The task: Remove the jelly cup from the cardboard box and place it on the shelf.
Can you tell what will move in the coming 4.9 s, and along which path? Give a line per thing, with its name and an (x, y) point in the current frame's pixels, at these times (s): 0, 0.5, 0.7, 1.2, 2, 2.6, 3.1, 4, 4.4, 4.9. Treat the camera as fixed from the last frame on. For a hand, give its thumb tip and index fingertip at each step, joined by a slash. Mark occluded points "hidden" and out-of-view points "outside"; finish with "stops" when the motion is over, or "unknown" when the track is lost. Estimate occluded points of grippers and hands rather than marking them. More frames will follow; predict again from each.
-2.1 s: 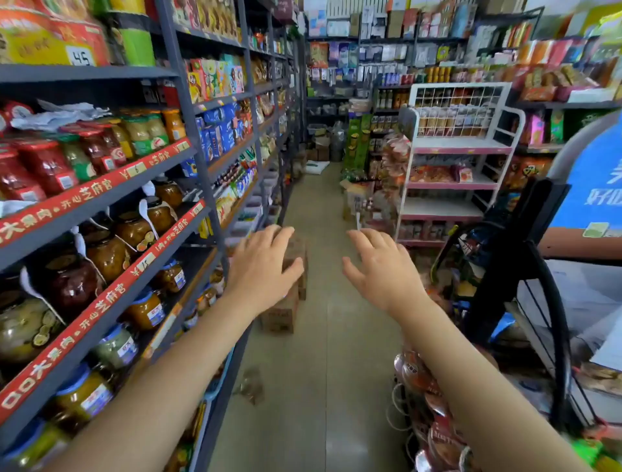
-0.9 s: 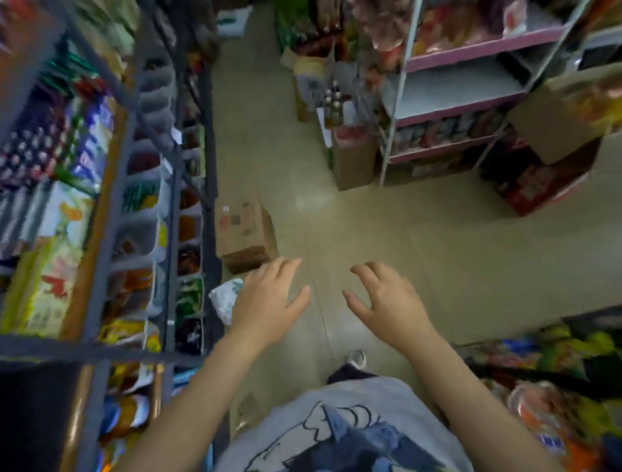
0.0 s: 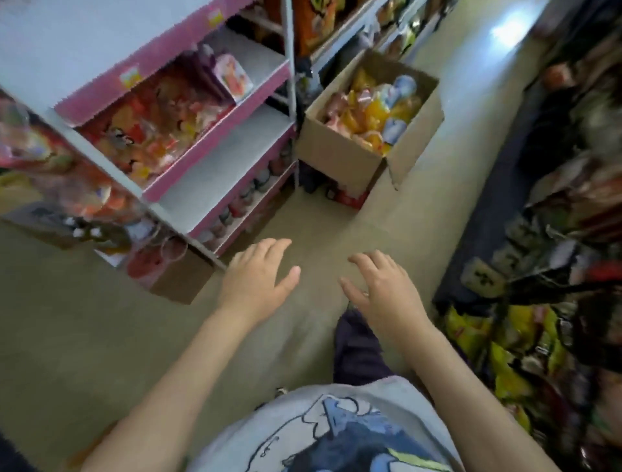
tall orange jelly cup with red lid: hidden (376, 118) (376, 118) (376, 118) (376, 100) (374, 103) (371, 78) outside outside (2, 15)
tall orange jelly cup with red lid: hidden hidden hidden (402, 96) (402, 96) (398, 113) (393, 67) outside outside outside
left hand: (296, 263)/(285, 239) (359, 109)/(348, 101) (352, 85)/(340, 85) (361, 84)/(350, 86) (384, 71)/(368, 96) (378, 74)/(370, 92) (370, 36)/(366, 66) outside outside outside
right hand: (342, 278)/(351, 258) (390, 120)/(396, 116) (381, 95)/(384, 91) (378, 92)/(388, 85) (380, 92)/(378, 97) (389, 106)/(393, 126) (391, 66)/(385, 73) outside outside outside

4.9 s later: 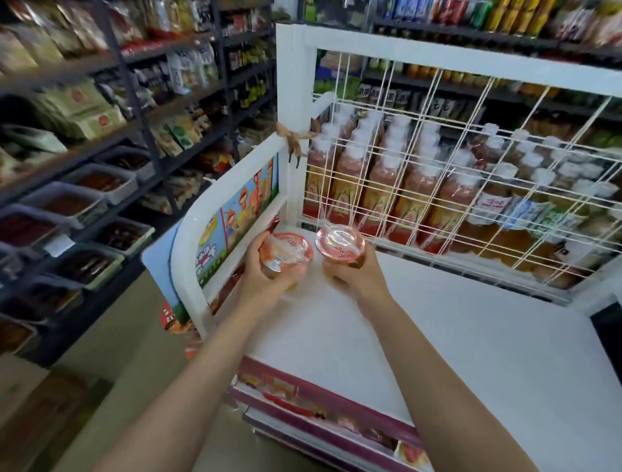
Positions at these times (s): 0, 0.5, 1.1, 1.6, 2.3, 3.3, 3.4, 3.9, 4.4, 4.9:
small orange jelly cup: hidden hidden hidden hidden outside outside outside outside (402, 341) (378, 314)
small orange jelly cup: hidden hidden hidden hidden hidden outside outside outside (485, 367) (435, 308)
left hand: (304, 263)/(268, 229) (303, 262)/(264, 238) outside outside outside outside outside outside (434, 378)/(389, 327) (397, 345)/(362, 307)
right hand: (322, 267)/(345, 240) (329, 285)/(352, 262) outside outside outside outside outside outside (495, 369)/(492, 364) (442, 338)/(451, 317)

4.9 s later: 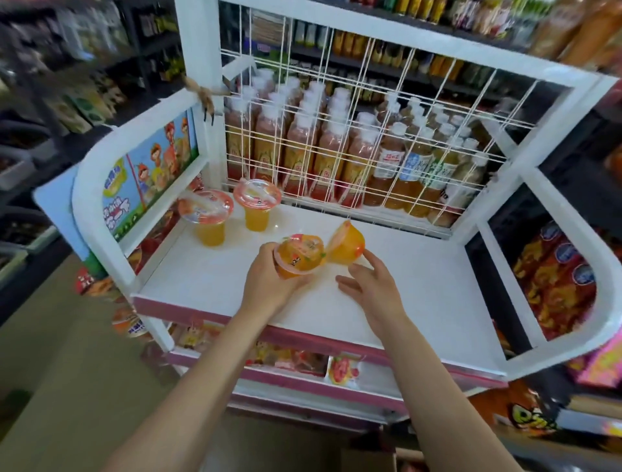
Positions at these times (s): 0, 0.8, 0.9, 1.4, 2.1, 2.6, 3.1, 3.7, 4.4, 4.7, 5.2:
small orange jelly cup: hidden outside outside outside outside outside outside (383, 326) (318, 293) (321, 293) hidden
small orange jelly cup: hidden outside outside outside outside outside outside (433, 291) (360, 278) (349, 270) hidden
left hand: (315, 278)/(285, 252) outside outside outside outside outside outside (365, 301)/(350, 263) (320, 281)/(301, 255) (309, 278)/(283, 250) (447, 459)/(444, 423)
right hand: (351, 268)/(360, 252) outside outside outside outside outside outside (455, 299)/(444, 321) (369, 282)/(367, 297) (363, 293)/(365, 299) outside

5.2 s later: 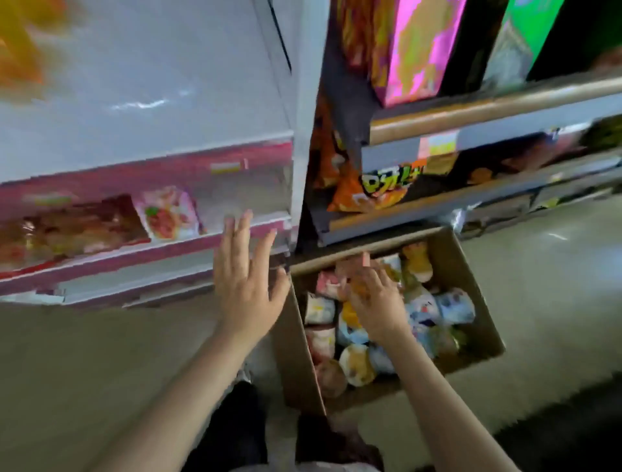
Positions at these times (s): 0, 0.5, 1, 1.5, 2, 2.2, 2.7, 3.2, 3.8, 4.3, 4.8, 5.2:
small orange jelly cup: (351, 314) (351, 314) (354, 313) (360, 329) (348, 329) (348, 324) (351, 332) (323, 309) (22, 230) outside outside outside
tall orange jelly cup with red lid: (386, 286) (386, 286) (386, 286) (386, 286) (387, 288) (386, 292) (390, 310) (365, 290) (122, 172) (20, 10) (53, 58) outside
left hand: (280, 264)/(272, 231) (333, 338)/(313, 312) (332, 338)/(313, 313) (375, 333)/(359, 311) (345, 311)/(339, 317) (344, 307)/(341, 313) (353, 311)/(346, 316) (312, 295)/(326, 292) (28, 199)/(33, 150) outside outside outside
right hand: (348, 284)/(358, 265) (357, 340)/(368, 330) (353, 319)/(363, 325) (376, 328)/(380, 339) (387, 297)/(399, 285) (386, 300)/(399, 293) (384, 314)/(402, 318) (372, 282)/(361, 275) (113, 243)/(131, 166) (30, 52)/(83, 15) (39, 69)/(87, 21) outside

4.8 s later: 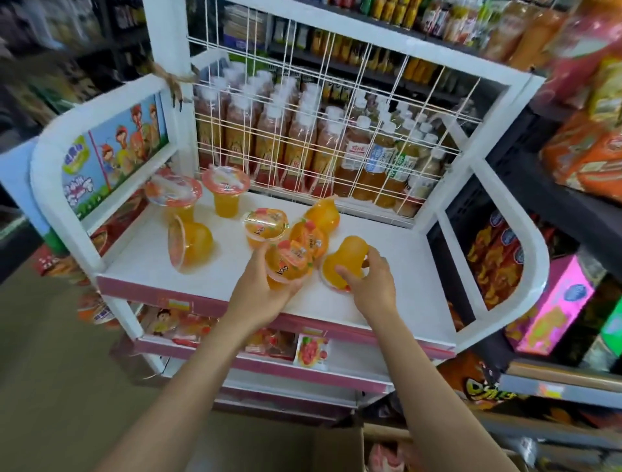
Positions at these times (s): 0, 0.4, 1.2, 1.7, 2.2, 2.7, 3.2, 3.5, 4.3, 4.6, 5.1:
small orange jelly cup: (288, 263) (281, 255) hidden hidden hidden hidden hidden hidden hidden hidden (275, 247)
tall orange jelly cup with red lid: (346, 263) (354, 241) stops
blue and white jelly cup: outside outside outside outside outside outside outside outside outside outside (401, 345)
blue and white jelly cup: outside outside outside outside outside outside outside outside outside outside (510, 387)
left hand: (305, 277)/(277, 239) (301, 274)/(266, 237) outside outside outside outside outside outside outside outside (462, 410)/(424, 349)
right hand: (338, 265)/(361, 248) (350, 271)/(367, 250) outside outside outside outside outside outside outside outside (536, 416)/(503, 386)

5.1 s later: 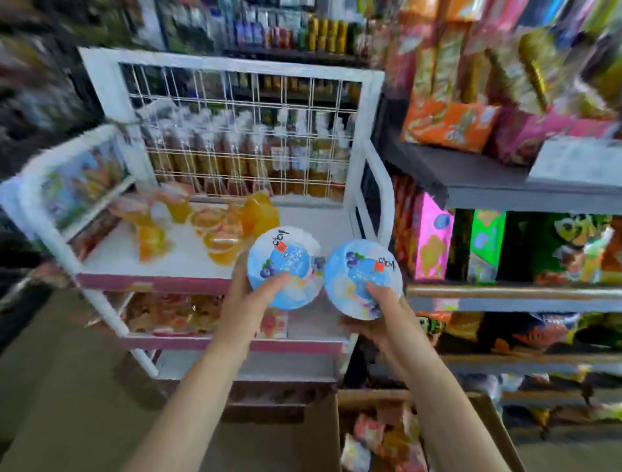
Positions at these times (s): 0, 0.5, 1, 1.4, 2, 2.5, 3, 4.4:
blue and white jelly cup: (286, 268) (248, 248) (258, 241) (274, 232) (272, 229) (263, 229) hidden hidden
blue and white jelly cup: (363, 279) (330, 239) (318, 239) (319, 238) (316, 231) (305, 222) hidden hidden
left hand: (292, 278)/(276, 252) (250, 256)/(236, 228) (266, 241)/(257, 224) (279, 242)/(275, 218) (281, 237)/(274, 214) (344, 420)/(335, 405) outside/(330, 435) (362, 466)/(347, 442)
right hand: (360, 284)/(353, 277) (301, 255)/(340, 221) (312, 249)/(320, 224) (314, 237)/(322, 220) (312, 235)/(330, 211) (390, 417)/(399, 399) outside/(360, 469) (370, 469)/(371, 466)

